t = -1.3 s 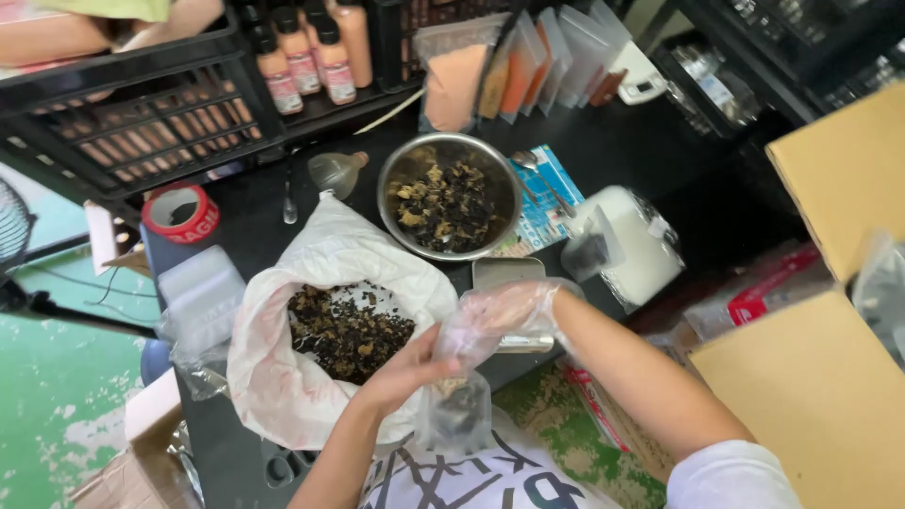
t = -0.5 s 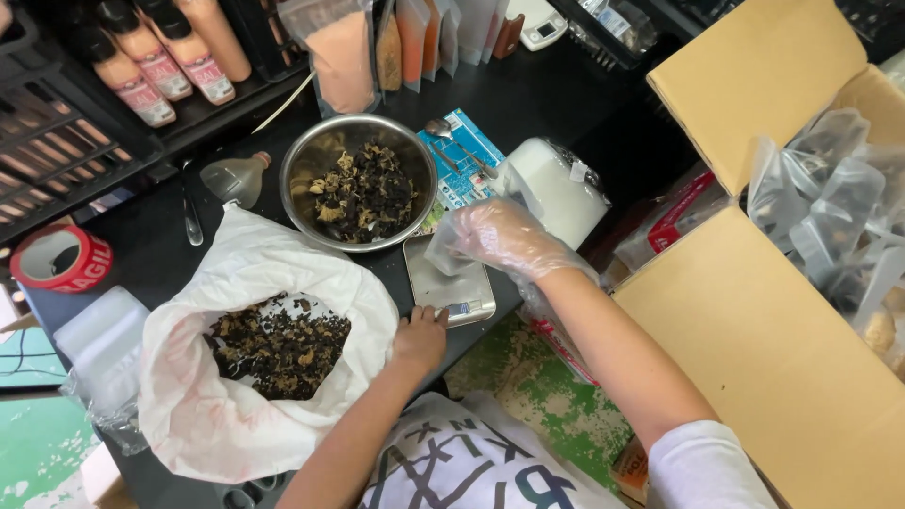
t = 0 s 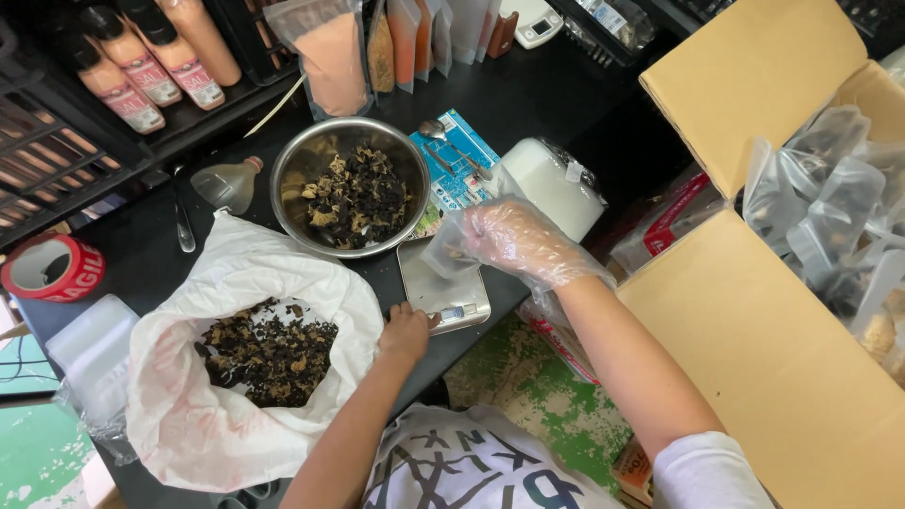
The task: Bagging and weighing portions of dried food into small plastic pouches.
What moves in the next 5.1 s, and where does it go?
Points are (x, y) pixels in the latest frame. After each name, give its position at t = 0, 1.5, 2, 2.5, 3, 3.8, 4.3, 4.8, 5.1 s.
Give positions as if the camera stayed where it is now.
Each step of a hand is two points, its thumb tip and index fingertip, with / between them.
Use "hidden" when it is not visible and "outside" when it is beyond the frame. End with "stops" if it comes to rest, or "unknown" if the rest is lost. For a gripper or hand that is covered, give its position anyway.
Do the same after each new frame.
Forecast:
clear plastic zip pouch: (452, 250) (443, 267) (440, 269) (445, 262) (449, 255) stops
clump of dried black fungus: hidden hidden hidden hidden hidden (383, 212) (365, 196) (343, 174) (342, 175)
left hand: (421, 331)/(419, 326) (386, 280)/(354, 254) (390, 277)/(364, 252) (385, 294)/(389, 269) (353, 353)/(364, 330) (374, 265)/(360, 233) (377, 193)/(372, 181) (339, 165)/(338, 163) (337, 165)/(334, 163)
right hand: (472, 243)/(471, 248) (459, 269)/(468, 268) (450, 252)/(456, 259) (362, 210)/(380, 209) (329, 211)/(327, 212) (415, 211)/(390, 190) (376, 208)/(369, 180) (355, 172)/(362, 154) (351, 173)/(362, 161)

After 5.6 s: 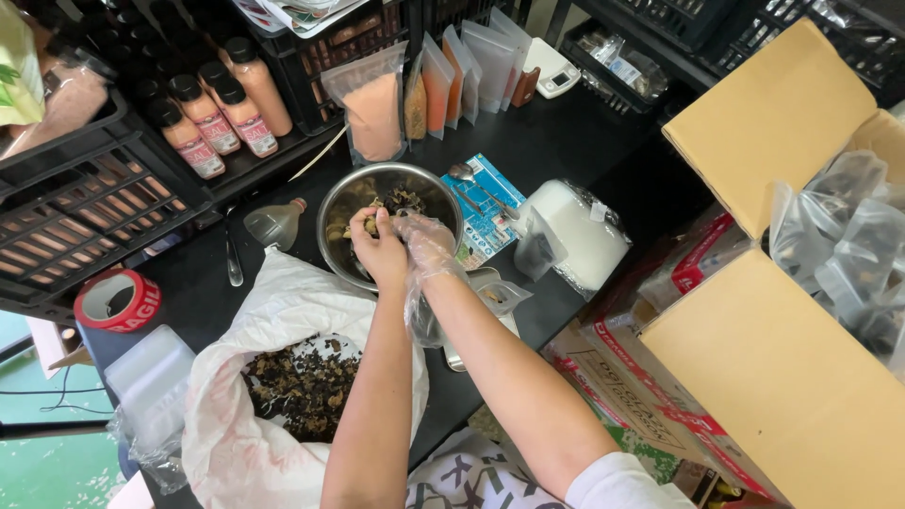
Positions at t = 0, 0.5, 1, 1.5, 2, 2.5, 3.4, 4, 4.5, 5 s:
clear plastic zip pouch: (498, 294) (498, 294) (498, 294) (498, 294) (498, 294) (489, 303) (494, 302) (485, 305) (480, 300) (458, 315)
left hand: (380, 211)/(372, 211) (363, 217)/(356, 208) (364, 248)/(373, 209) (367, 222)/(365, 209) (369, 212)/(357, 209) (434, 242)/(427, 232) (450, 283)/(442, 242) (497, 318)/(488, 284) (493, 313)/(484, 286) (473, 324)/(456, 296)
right hand: (391, 219)/(402, 212) (393, 221)/(400, 209) (403, 216)/(408, 205) (419, 200)/(419, 191) (398, 212)/(398, 195) (488, 298)/(487, 291) (527, 289)/(522, 276) (496, 307)/(497, 304) (490, 294)/(496, 291) (356, 251)/(364, 251)

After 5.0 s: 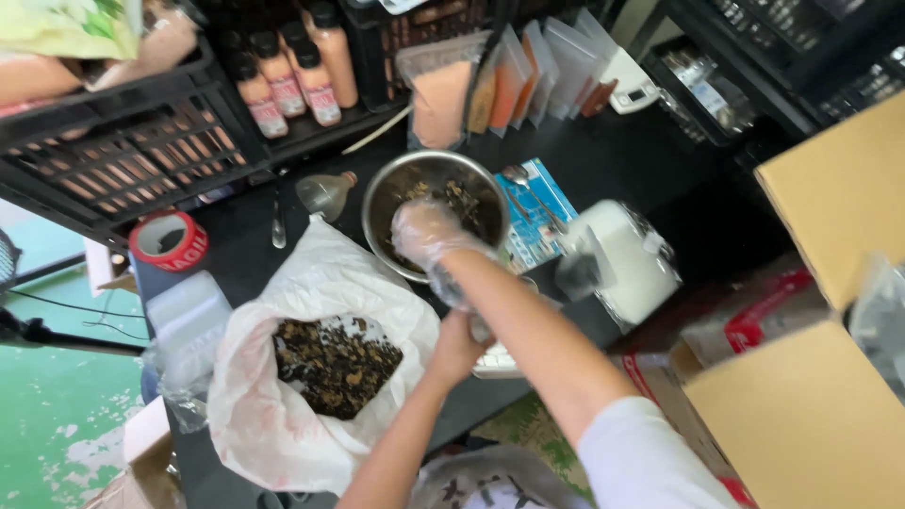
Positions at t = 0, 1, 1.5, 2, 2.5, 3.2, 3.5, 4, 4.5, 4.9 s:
clear plastic zip pouch: (484, 325) (511, 313) (509, 317) (494, 310) (514, 310) (514, 310) (508, 313) (510, 317) (524, 332) (524, 332)
left hand: (495, 336)/(483, 303) (516, 338)/(507, 284) (517, 332)/(516, 298) (500, 331)/(489, 289) (386, 351)/(388, 338) (444, 329)/(449, 313) (503, 322)/(501, 295) (506, 308)/(506, 307) (422, 361)/(419, 373) (344, 395)/(351, 393)
right hand: (393, 241)/(401, 241) (529, 305)/(524, 300) (515, 314)/(520, 322) (459, 245)/(459, 248) (398, 244)/(396, 242) (493, 264)/(484, 250) (524, 307)/(519, 292) (524, 300)/(530, 315) (344, 331)/(349, 332) (349, 359)/(340, 354)

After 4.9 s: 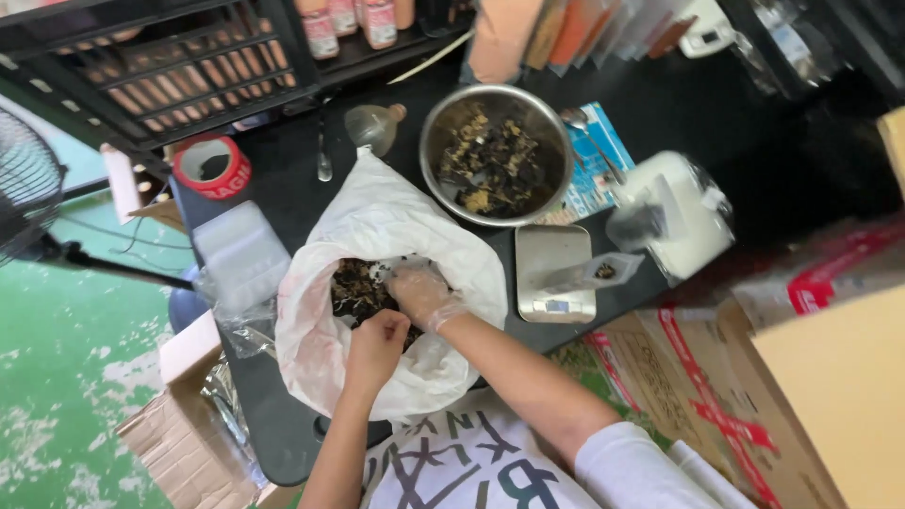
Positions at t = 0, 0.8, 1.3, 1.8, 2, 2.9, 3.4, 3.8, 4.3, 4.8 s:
clear plastic zip pouch: (588, 273) (588, 273) (567, 305) (547, 338) (530, 345) (568, 310) (583, 288) (599, 297) (650, 248) (639, 252)
left hand: (406, 326)/(410, 324) (494, 307)/(495, 297) (582, 266)/(579, 266) (566, 288)/(558, 292) (561, 283)/(554, 290) (599, 269)/(596, 272) (592, 231)/(592, 238) (610, 254)/(608, 256) (613, 275)/(595, 246) (458, 266)/(463, 279)
right hand: (404, 292)/(394, 288) (598, 303)/(591, 235) (602, 268)/(590, 271) (562, 284)/(564, 289) (553, 288)/(550, 284) (626, 309)/(622, 297) (648, 269)/(645, 267) (665, 290)/(661, 286) (664, 272)/(662, 277) (473, 295)/(466, 274)

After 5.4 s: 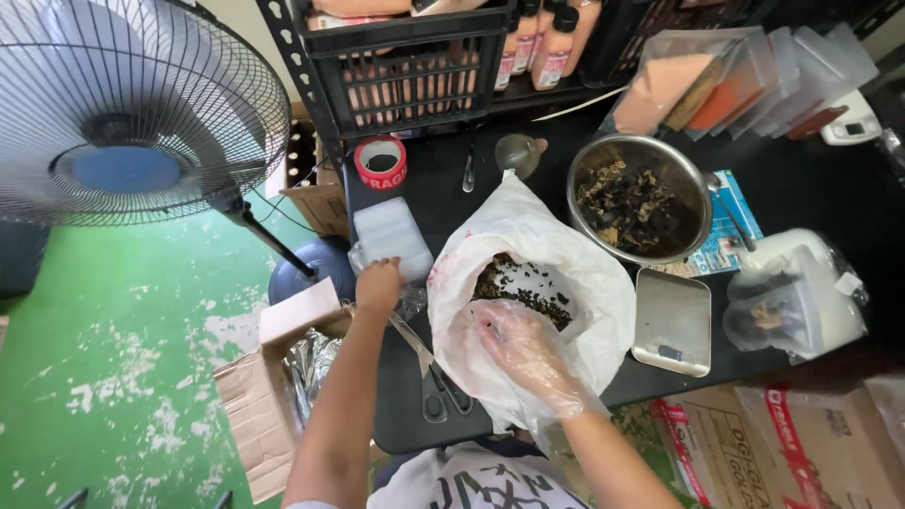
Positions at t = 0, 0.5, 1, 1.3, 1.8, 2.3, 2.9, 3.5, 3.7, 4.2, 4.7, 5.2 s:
clear plastic zip pouch: (392, 238) (411, 231) (510, 225) (516, 224) (561, 231) (574, 225) (588, 241) (590, 254) (593, 252) (622, 263) (579, 286) (597, 259)
left hand: (402, 279)/(397, 261) (409, 235)/(407, 237) (523, 270)/(519, 270) (554, 278)/(554, 277) (575, 253)/(577, 265) (569, 240)/(564, 244) (540, 229)/(527, 218) (539, 238)/(526, 228) (541, 238)/(541, 241) (559, 249)/(552, 233) (606, 281)/(579, 242) (626, 249)/(579, 203)
right hand: (475, 328)/(475, 323) (470, 292)/(462, 291) (506, 258)/(503, 242) (544, 271)/(543, 266) (557, 263)/(561, 265) (610, 244)/(601, 244) (642, 292)/(632, 280) (644, 307)/(640, 304) (620, 301)/(620, 296) (686, 312)/(665, 281) (668, 223)/(663, 209) (610, 218)/(607, 204)

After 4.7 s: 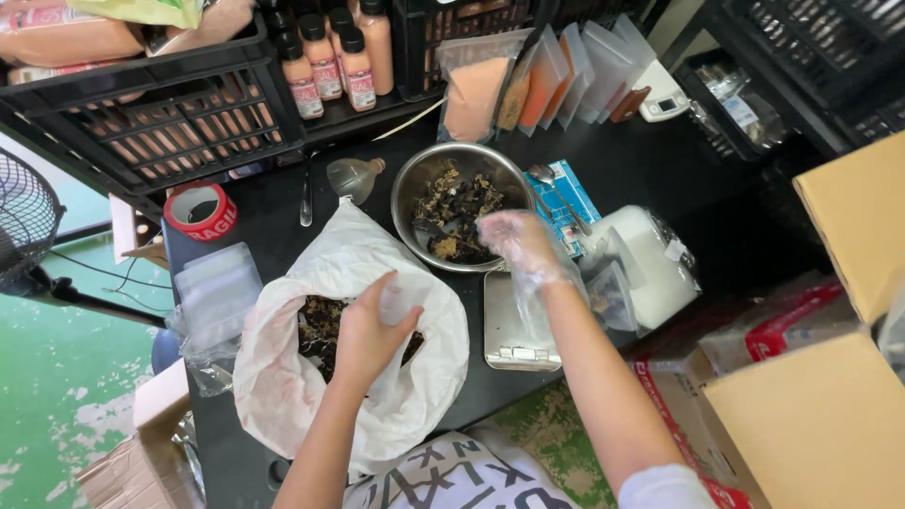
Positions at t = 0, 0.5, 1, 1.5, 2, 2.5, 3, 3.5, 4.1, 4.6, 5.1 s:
clear plastic zip pouch: (394, 322) (394, 295) (417, 296) (422, 306) (426, 317) (427, 339) (431, 338) (436, 402) (387, 439) (378, 442) (375, 449)
clump of dried black fungus: hidden (444, 234) (423, 251) (417, 286) (420, 302) (441, 297) (438, 296) (445, 350) (394, 394) (388, 400) (381, 422)
left hand: (420, 313)/(391, 275) (420, 279)/(372, 238) (449, 303)/(381, 248) (445, 319)/(386, 261) (455, 338)/(402, 271) (410, 298)/(415, 294) (415, 295)/(420, 290) (408, 347)/(414, 354) (370, 383)/(374, 391) (364, 380)/(368, 392) (358, 390)/(362, 401)
right hand: (478, 242)/(474, 228) (441, 241)/(442, 225) (440, 254)/(436, 223) (426, 297)/(423, 266) (430, 306)/(418, 290) (452, 300)/(430, 286) (443, 302)/(434, 280) (442, 349)/(431, 331) (393, 397)/(386, 374) (391, 399)/(370, 382) (387, 413)/(375, 398)

